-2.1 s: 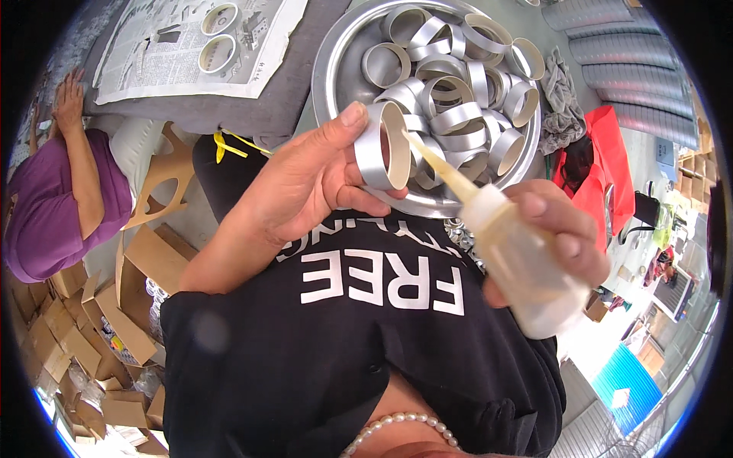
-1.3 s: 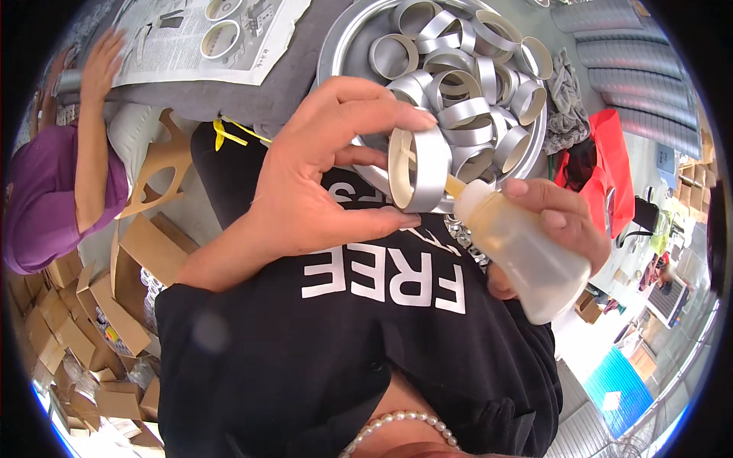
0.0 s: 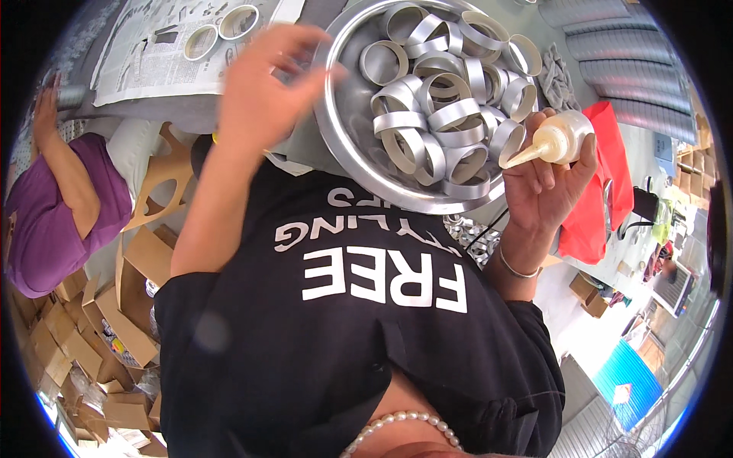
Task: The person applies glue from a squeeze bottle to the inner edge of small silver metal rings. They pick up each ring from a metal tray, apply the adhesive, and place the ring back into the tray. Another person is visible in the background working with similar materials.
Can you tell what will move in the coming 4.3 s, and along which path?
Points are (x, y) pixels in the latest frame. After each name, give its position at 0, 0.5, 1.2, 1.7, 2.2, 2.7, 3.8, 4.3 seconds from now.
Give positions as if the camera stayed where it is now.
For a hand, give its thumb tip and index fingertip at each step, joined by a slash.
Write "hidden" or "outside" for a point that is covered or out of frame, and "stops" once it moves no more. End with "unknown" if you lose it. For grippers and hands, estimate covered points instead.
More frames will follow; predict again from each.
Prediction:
translucent glue squeeze bottle: (558, 139) (649, 219) (616, 239) (626, 217) (596, 207) (612, 184) (587, 180) (593, 185)
crumpled gray rag: (561, 122) (561, 122) (567, 112) (592, 135) (493, 202) (346, 72) (275, 58) (275, 58)
silver ring: hidden hidden hidden hidden hidden hidden (351, 93) (408, 127)
left hand: (337, 73)/(328, 42) (89, 47)/(86, 39) (546, 129)/(543, 123) (568, 169)/(579, 141) (495, 182)/(480, 171) (295, 42)/(323, 55) (348, 59)/(360, 45) (398, 161)/(407, 87)
right hand: (595, 143)/(552, 113) (661, 238)/(654, 198) (626, 255)/(625, 229) (640, 247)/(634, 197) (611, 240)/(608, 176) (632, 212)/(620, 166) (615, 203)/(592, 149) (619, 211)/(598, 157)

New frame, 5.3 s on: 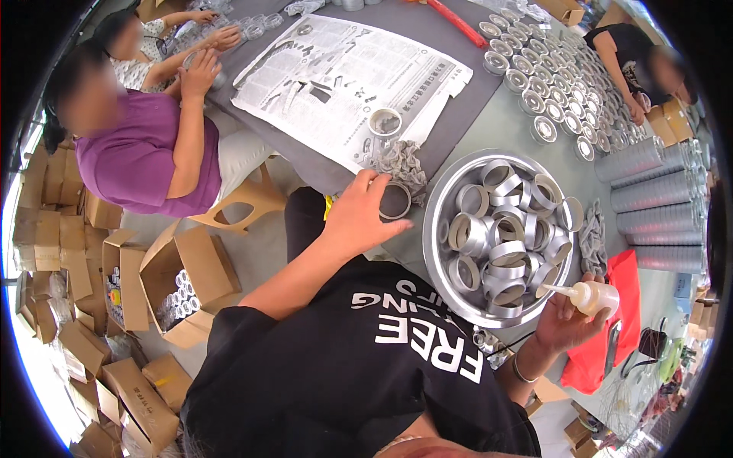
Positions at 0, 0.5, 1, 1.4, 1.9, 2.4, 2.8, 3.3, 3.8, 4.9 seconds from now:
translucent glue squeeze bottle: (592, 298) (592, 304) (588, 309) (509, 358) (503, 351) (530, 336) (542, 291) (577, 281) (585, 291) (532, 333)
silver ring: (393, 202) (403, 223) (383, 238) (440, 279) (451, 285) (460, 298) (461, 305) (337, 105) stops
silver ring: hidden hidden hidden hidden hidden hidden hidden (461, 232) (463, 234) (461, 295)
left hand: (399, 216)/(387, 176) (406, 247)/(403, 202) (383, 256)/(384, 217) (413, 231)/(452, 276) (450, 296)/(457, 257) (443, 329)/(469, 274) (445, 306)/(466, 301) (353, 107)/(327, 77) (464, 263)/(479, 211) (446, 332)/(477, 256)
right hand: (609, 313)/(602, 275) (610, 320)/(601, 279) (607, 337)/(602, 280) (473, 379)/(538, 357) (489, 351)/(526, 346) (506, 352)/(549, 313) (562, 290)/(540, 264) (600, 284)/(578, 259) (610, 306)/(588, 267) (517, 349)/(547, 308)

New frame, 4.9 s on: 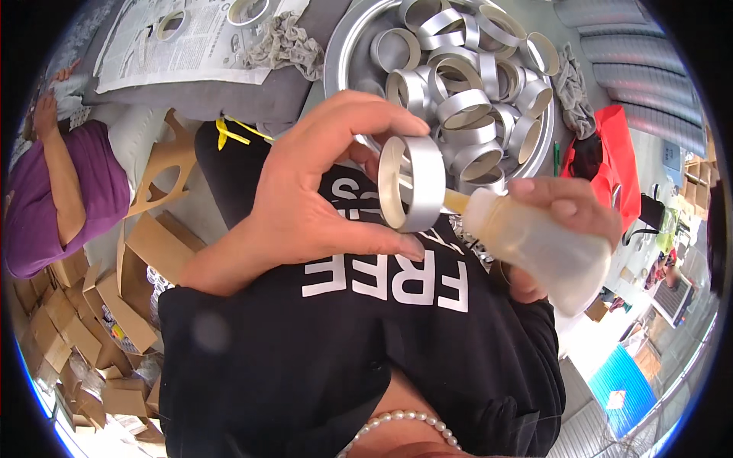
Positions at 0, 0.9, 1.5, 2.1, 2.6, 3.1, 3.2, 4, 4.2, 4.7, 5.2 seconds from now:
translucent glue squeeze bottle: (536, 244) (569, 143) (593, 176) (473, 261) (501, 262) (546, 208) (549, 187) (564, 141) (573, 146) (564, 146) (563, 145)
silver ring: (411, 183) (183, 53) (173, 46) stops
silver ring: (404, 92) (404, 92) (403, 101) (390, 161) (403, 165) (423, 197) (427, 201) (207, 39) stops
silver ring: (395, 50) (395, 50) (395, 50) (395, 50) (395, 50) (395, 50) (395, 50) (395, 50) (402, 59) (379, 91) hidden
left hand: (401, 251)/(412, 127) (199, 47)/(165, 31) (407, 134)/(405, 68) (353, 107)/(412, 154) (403, 210)/(404, 116) (401, 220)/(429, 159) (401, 213)/(432, 170) (343, 61)/(316, 14) (402, 100)/(401, 80) (366, 88)/(382, 64) (405, 172)/(401, 131)
right hand: (514, 271)/(553, 200) (600, 148)/(563, 113) (628, 212)/(604, 141) (459, 251)/(504, 256) (484, 252)/(531, 233) (553, 234)/(555, 145) (566, 198)/(543, 131) (593, 147)/(563, 117) (602, 154)/(572, 121) (594, 154)/(563, 121) (592, 156)/(561, 120)

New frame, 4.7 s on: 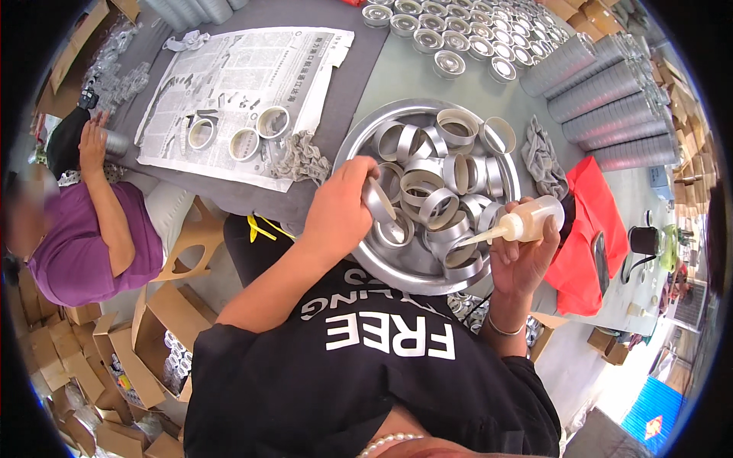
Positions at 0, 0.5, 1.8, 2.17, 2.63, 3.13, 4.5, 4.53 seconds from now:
translucent glue squeeze bottle: (529, 220) (530, 219) (546, 239) (548, 236) (541, 234) (552, 244) (566, 249) (566, 251)
silver ring: (378, 200) hidden (324, 245) (335, 281) (318, 213) (316, 218) (303, 247) (303, 248)
left hand: (368, 198)/(378, 178) (403, 264)/(397, 230) (315, 239)/(327, 239) (347, 288)/(347, 271) (324, 228)/(314, 197) (324, 238)/(308, 199) (316, 252)/(310, 239) (310, 252)/(302, 236)
right hand: (556, 219)/(526, 199) (555, 221)/(525, 198) (578, 256)/(547, 203) (579, 253)/(549, 204) (565, 246)/(545, 203) (579, 275)/(556, 210) (586, 274)/(576, 211) (587, 275)/(577, 213)

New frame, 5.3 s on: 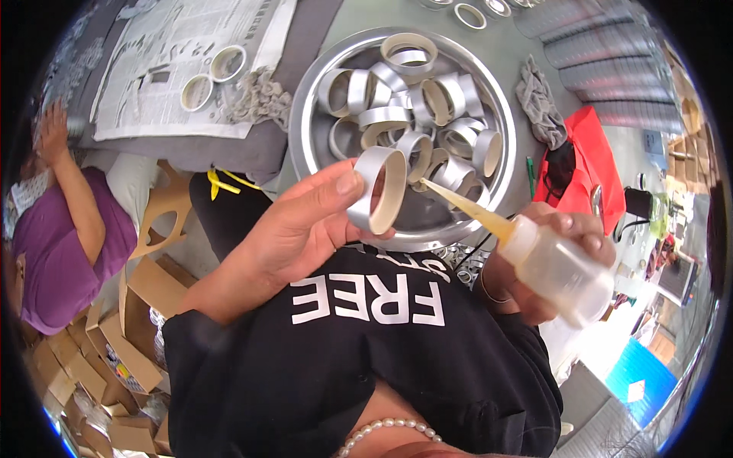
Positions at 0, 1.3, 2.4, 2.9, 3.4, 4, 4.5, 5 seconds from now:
translucent glue squeeze bottle: (554, 269) (533, 186) (559, 174) (600, 180) (585, 159) (594, 204) (587, 186) (577, 169)
silver ring: (378, 190) (432, 222) (153, 92) stops
silver ring: (409, 53) (409, 53) (409, 53) (409, 53) (409, 53) (409, 53) (417, 20) (280, 166)
left hand: (348, 169)/(388, 166) (404, 225)/(433, 214) (340, 95)/(339, 43) outside outside outside (423, 45)/(420, 3) (286, 184)/(270, 141)
right hand: (535, 324)/(596, 237) (558, 187)/(526, 149) (589, 180)/(559, 147) (624, 187)/(603, 161) (611, 167)/(588, 146) (615, 216)/(595, 184) (611, 200)/(588, 161) (607, 182)/(576, 138)

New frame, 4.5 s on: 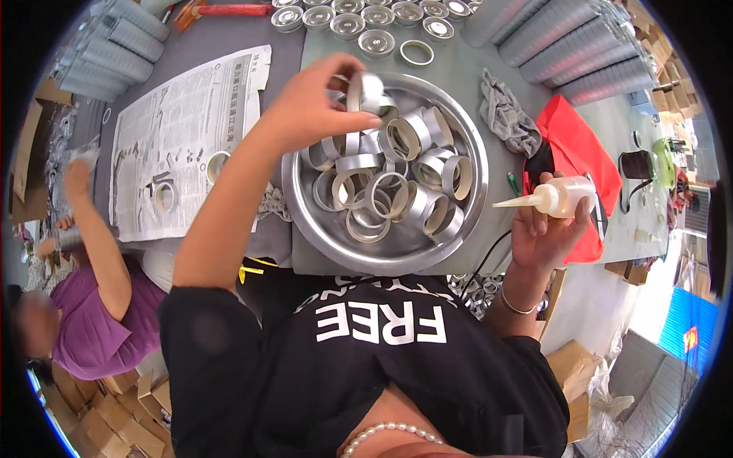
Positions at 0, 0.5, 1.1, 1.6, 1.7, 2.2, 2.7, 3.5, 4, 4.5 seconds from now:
translucent glue squeeze bottle: (562, 197) (545, 189) (453, 346) (422, 334) (431, 326) (447, 236) (489, 179) (506, 188) (501, 186) (509, 187)
silver ring: (364, 94) (291, 246) (343, 280) (340, 293) (346, 292) (354, 296) (186, 186) (161, 183) stops
silver ring: hidden (318, 148) (318, 148) (318, 148) (318, 148) (318, 148) (318, 148) (313, 152) (269, 242) hidden
left hand: (374, 122)/(363, 73) (299, 260)/(276, 229) (303, 258)/(359, 267) (340, 313)/(346, 254) (357, 330)/(341, 249) (357, 305)/(363, 288) (204, 185)/(170, 168) (313, 172)/(303, 128) (266, 265)/(250, 229) (336, 252)/(314, 215)
right hand: (589, 203)/(559, 172) (577, 193)/(539, 157) (430, 375)/(476, 341) (407, 351)/(437, 321) (421, 354)/(445, 302) (451, 236)/(438, 197) (522, 166)/(473, 158) (539, 180)/(494, 162) (536, 177)/(486, 160) (545, 182)/(496, 161)

